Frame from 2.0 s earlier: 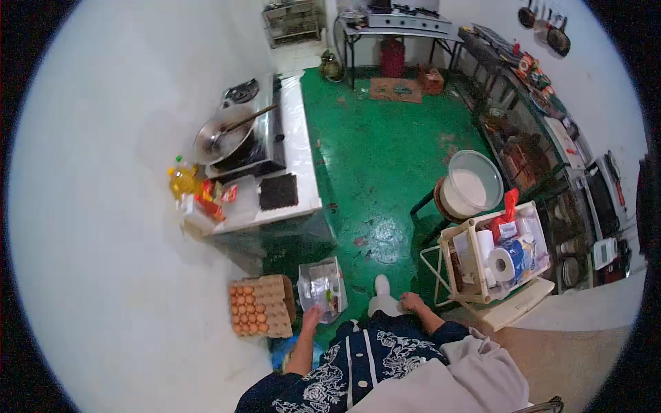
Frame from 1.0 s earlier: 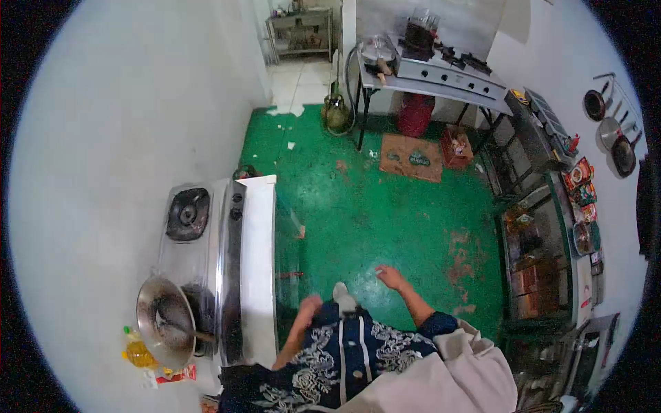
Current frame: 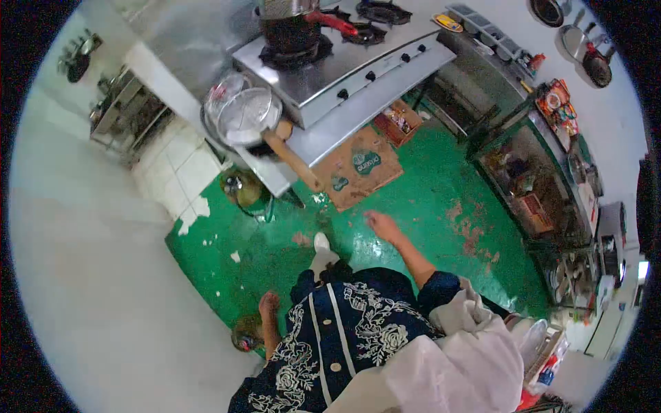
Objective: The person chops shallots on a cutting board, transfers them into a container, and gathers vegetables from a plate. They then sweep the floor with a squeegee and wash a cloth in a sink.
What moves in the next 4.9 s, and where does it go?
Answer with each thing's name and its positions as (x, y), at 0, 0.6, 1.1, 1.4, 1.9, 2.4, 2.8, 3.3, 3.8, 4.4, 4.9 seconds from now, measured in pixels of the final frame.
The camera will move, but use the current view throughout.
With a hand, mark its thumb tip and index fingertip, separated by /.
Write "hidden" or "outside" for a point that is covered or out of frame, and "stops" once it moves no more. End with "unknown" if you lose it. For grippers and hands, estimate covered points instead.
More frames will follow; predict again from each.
green floor squeegee with long grey handle: (196, 122) (196, 122) (196, 122) (196, 122) (196, 122) (196, 122) (196, 122) (297, 175) (318, 172) (387, 260) (388, 299)
left hand: (269, 293)/(271, 290) (282, 275)/(283, 270) (302, 293)/(302, 288) (306, 305)/(301, 300) (334, 366)/(332, 364) (312, 381)/(309, 380) (292, 364)/(289, 357) (334, 356)/(334, 353) (317, 361)/(315, 358) (298, 304)/(291, 298) (323, 287)/(318, 278)
right hand: (367, 223)/(365, 215) (431, 305)/(432, 304) (440, 278)/(439, 275) (431, 288)/(431, 286) (438, 281)/(441, 282) (407, 290)/(408, 288) (355, 250)/(347, 244) (293, 166)/(315, 145) (321, 150)/(331, 145) (392, 262)/(395, 253) (405, 300)/(394, 298)

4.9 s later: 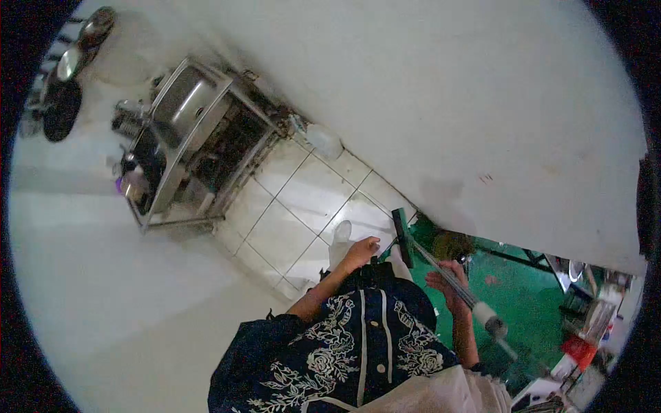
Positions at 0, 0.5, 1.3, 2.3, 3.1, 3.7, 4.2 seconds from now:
green floor squeegee with long grey handle: (434, 263) (414, 298) (386, 254) (389, 256) (368, 265) (377, 268) (389, 271)
left hand: (380, 249)/(379, 242) (414, 312)/(437, 304) (372, 287)/(379, 290) (347, 276)/(349, 276) (327, 284)/(327, 284) (337, 284)/(337, 282) (353, 279)/(353, 278)
right hand: (450, 266)/(441, 265) (423, 336)/(424, 332) (353, 326)/(371, 315) (319, 306)/(329, 307) (301, 304)/(307, 307) (308, 298)/(315, 301) (323, 289)/(330, 292)

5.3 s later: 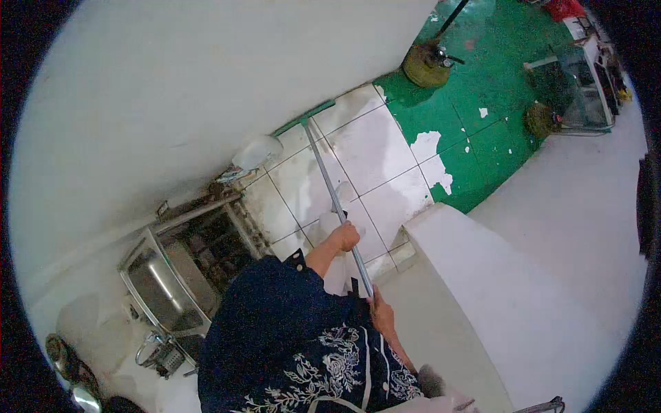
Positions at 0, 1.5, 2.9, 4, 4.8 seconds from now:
green floor squeegee with long grey handle: (335, 196) (348, 218) (391, 120) (435, 106) (325, 176)
left hand: (348, 244)/(346, 245) (360, 270)/(361, 270) (461, 141)/(456, 138) (516, 89)/(512, 86) (392, 154)/(389, 152)
right hand: (368, 300)/(375, 286) (374, 322)/(382, 312) (540, 144)/(533, 122) (564, 76)/(545, 68) (427, 135)/(404, 130)

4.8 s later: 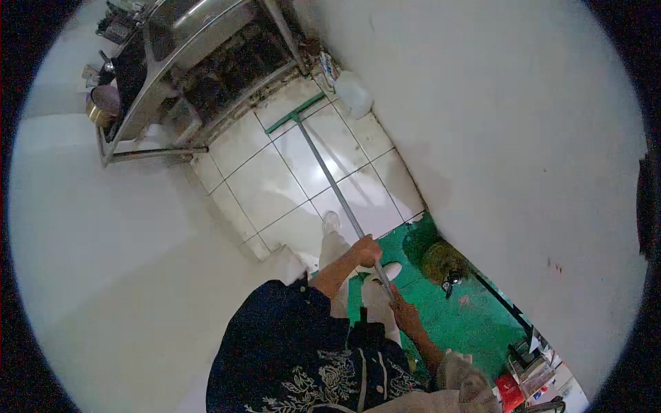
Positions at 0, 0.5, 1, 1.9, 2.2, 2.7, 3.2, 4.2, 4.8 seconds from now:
green floor squeegee with long grey handle: (338, 192) (296, 159) (356, 235) (297, 185) (271, 168) (272, 171) (339, 256) (237, 192) (314, 217)
left hand: (366, 261)/(368, 258) (317, 198)/(316, 197) (398, 321)/(398, 318) (340, 241)/(337, 241) (302, 204)/(299, 204) (306, 217)/(304, 217) (411, 335)/(410, 332) (276, 233)/(275, 234) (373, 306)/(368, 304)
right hand: (391, 305)/(394, 285) (336, 241)/(337, 219) (414, 365)/(418, 349) (359, 284)/(360, 264) (316, 242)/(315, 223) (318, 256)/(318, 240) (427, 373)/(428, 357) (292, 270)/(286, 253) (396, 352)/(400, 336)

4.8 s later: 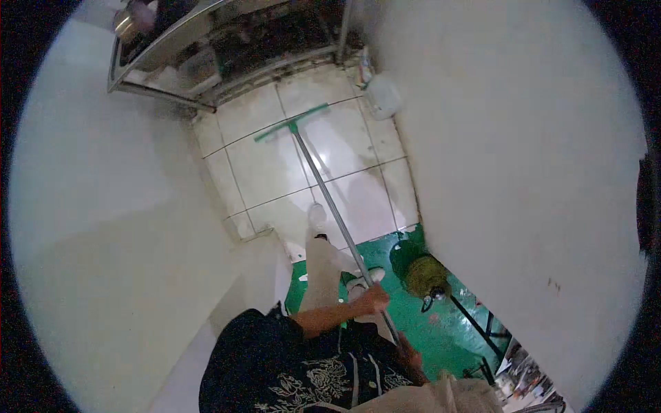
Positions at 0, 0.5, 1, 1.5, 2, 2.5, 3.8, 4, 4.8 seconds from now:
green floor squeegee with long grey handle: (336, 212) (397, 281) (378, 262) (369, 259) (346, 202) (313, 136) (290, 170) (270, 143) (346, 261)
left hand: (378, 305)/(374, 303) (420, 351)/(425, 348) (400, 349)/(398, 349) (401, 347)/(400, 346) (373, 272)/(370, 271) (330, 174)/(327, 176) (330, 220)/(326, 223) (305, 176)/(305, 180) (403, 290)/(406, 284)
right hand: (399, 349)/(402, 335) (430, 389)/(435, 377) (412, 386)/(417, 375) (414, 385)/(419, 374) (384, 319)/(390, 303) (342, 222)/(348, 206) (345, 272)/(347, 255) (312, 224)/(317, 209) (444, 347)/(443, 328)

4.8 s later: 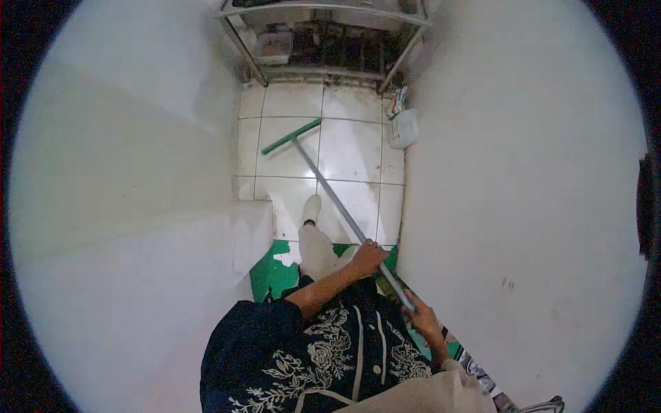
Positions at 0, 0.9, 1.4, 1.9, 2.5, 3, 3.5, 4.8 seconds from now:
green floor squeegee with long grey handle: (344, 212) (241, 180) (194, 180) (190, 193) (193, 202) (206, 217) stops
white printed detergent pouch: (398, 102) (398, 102) (398, 102) (398, 102) (398, 102) (398, 102) (398, 102) (416, 104)
left hand: (377, 258)/(381, 254) (250, 175)/(252, 166) (176, 168)/(172, 171) (159, 191)/(156, 195) (161, 196)/(158, 208) (226, 219)/(215, 217) (266, 218)/(260, 214) (271, 182)/(264, 180)
right hand: (403, 307)/(406, 289) (367, 234)/(362, 212) (381, 233)/(379, 220) (386, 225)/(387, 211) (414, 253)/(420, 243) (426, 179)/(427, 171) (414, 108)/(423, 101) (425, 106)/(427, 105)

